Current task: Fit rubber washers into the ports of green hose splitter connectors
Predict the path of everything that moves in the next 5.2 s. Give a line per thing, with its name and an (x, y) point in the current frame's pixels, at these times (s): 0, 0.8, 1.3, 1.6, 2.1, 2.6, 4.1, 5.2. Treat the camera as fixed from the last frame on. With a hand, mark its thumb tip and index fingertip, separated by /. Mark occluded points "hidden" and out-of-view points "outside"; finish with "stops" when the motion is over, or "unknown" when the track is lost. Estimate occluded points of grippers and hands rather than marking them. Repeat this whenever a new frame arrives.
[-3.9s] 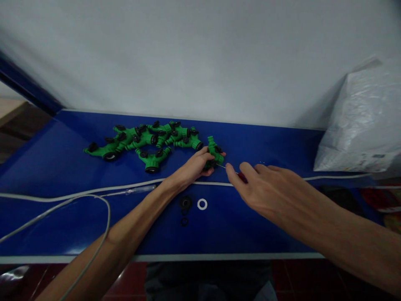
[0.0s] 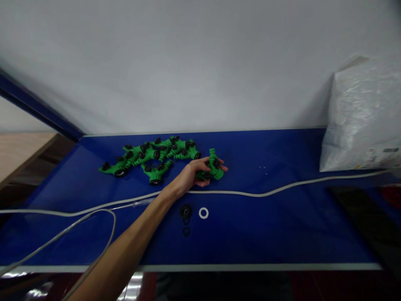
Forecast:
screwdriver with red and clear handle: hidden hidden (270, 217) (273, 206) (276, 202) (284, 204) stops
small black rubber O-ring: (186, 231) (186, 231) (186, 231) (186, 231) (186, 231) hidden (219, 155) (214, 155)
left hand: (210, 171)/(224, 164) (208, 169)/(222, 161) (207, 167)/(221, 160) (207, 167)/(220, 158) (205, 162)/(216, 157) (207, 162)/(213, 161) (218, 163)/(223, 160) (217, 154)/(218, 164)

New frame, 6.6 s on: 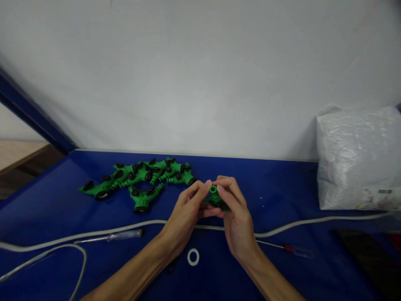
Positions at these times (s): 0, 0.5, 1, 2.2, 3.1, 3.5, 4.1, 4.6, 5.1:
green Y-shaped hose splitter: (215, 197) (207, 201) (221, 190) (214, 191) (213, 201) stops
small black rubber O-ring: (171, 268) (171, 268) hidden (206, 167) (212, 181) stops
left hand: (215, 182)/(213, 195) (211, 183)/(213, 184) (180, 255)/(164, 249) (205, 164)/(200, 171) (212, 182)/(212, 178) (214, 182)/(213, 182) (211, 179)/(205, 190) (213, 179)/(212, 185) (212, 180)/(210, 188)
right hand: (220, 186)/(216, 191) (208, 183)/(203, 176) (235, 171)/(226, 183) (220, 182)/(220, 186) (213, 180)/(202, 186) (214, 179)/(205, 186) (214, 180)/(204, 186) (213, 181)/(204, 187) (215, 183)/(209, 196)

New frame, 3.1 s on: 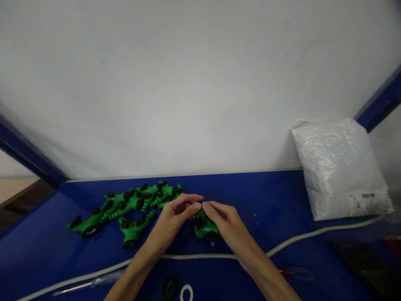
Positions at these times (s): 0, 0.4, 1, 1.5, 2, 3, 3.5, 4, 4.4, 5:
green Y-shaped hose splitter: (204, 226) (207, 225) (205, 226) (205, 228) (204, 228) (206, 227) (207, 227) (205, 227) (205, 227) (210, 214)
small black rubber O-ring: (202, 205) (202, 204) (200, 203) (201, 204) (200, 205) (200, 209) (200, 214) (200, 215) (198, 219) hidden
left hand: (201, 206)/(203, 201) (202, 205)/(204, 205) (199, 203)/(195, 215) (201, 203)/(203, 208) (200, 204)/(201, 212) (199, 204)/(202, 210) (200, 202)/(202, 213) (202, 201)/(201, 207) (202, 202)/(201, 207) (181, 193)/(187, 198)
right hand: (202, 204)/(194, 210) (203, 203)/(195, 210) (202, 204)/(194, 210) (201, 206)/(194, 212) (202, 208)/(199, 222) (203, 214)/(199, 221) (204, 213)/(200, 222) (203, 211)/(199, 222) (202, 210)/(200, 222) (207, 203)/(207, 203)

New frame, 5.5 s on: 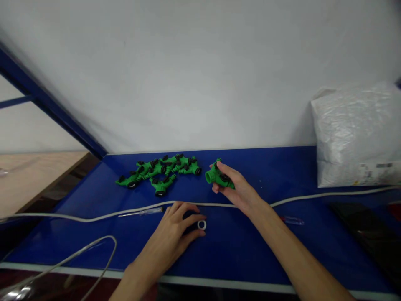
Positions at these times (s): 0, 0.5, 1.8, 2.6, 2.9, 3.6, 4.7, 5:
green Y-shaped hose splitter: (217, 176) (220, 171) (220, 167) (215, 167) stops
white rubber washer: (202, 224) (198, 165) (217, 169) (215, 172) stops
left hand: (202, 234)/(206, 220) (202, 167)/(202, 165) (216, 168)/(215, 162) (216, 171)/(211, 159) (217, 170)/(218, 162) (217, 170)/(214, 160) (218, 169)/(214, 160) (217, 169)/(211, 161)
right hand: (217, 163)/(213, 169) (223, 157)/(217, 163) (224, 160)/(219, 157) (216, 173)/(225, 153) (216, 173)/(220, 153) (215, 172)/(218, 154) (214, 173)/(213, 155) (215, 174)/(209, 156)

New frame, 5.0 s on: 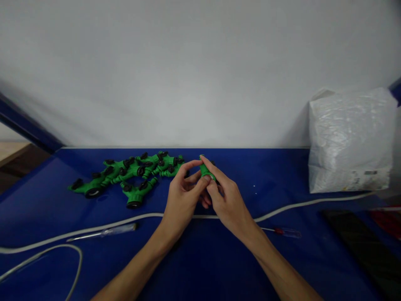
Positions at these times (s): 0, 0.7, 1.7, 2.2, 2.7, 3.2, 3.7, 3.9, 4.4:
green Y-shaped hose splitter: (207, 173) (207, 174) (211, 168) (206, 175) (208, 174) (208, 177) (204, 175) (202, 173) (201, 179)
white rubber washer: (207, 178) (208, 179) (213, 169) (209, 175) (211, 174) (210, 178) (210, 175) (213, 175) (202, 187)
left hand: (212, 175)/(203, 163) (215, 178)/(202, 165) (213, 181)/(207, 161) (207, 183)/(206, 165) (207, 182)/(207, 170) (204, 184)/(206, 172) (205, 181)/(203, 169) (204, 179)/(199, 166) (203, 173)/(195, 160)
right hand: (207, 181)/(201, 157) (209, 183)/(202, 156) (212, 172)/(209, 152) (204, 174)/(204, 156) (208, 172)/(211, 159) (207, 176)/(204, 168) (207, 174)/(205, 168) (208, 173)/(207, 170) (200, 187)/(204, 162)

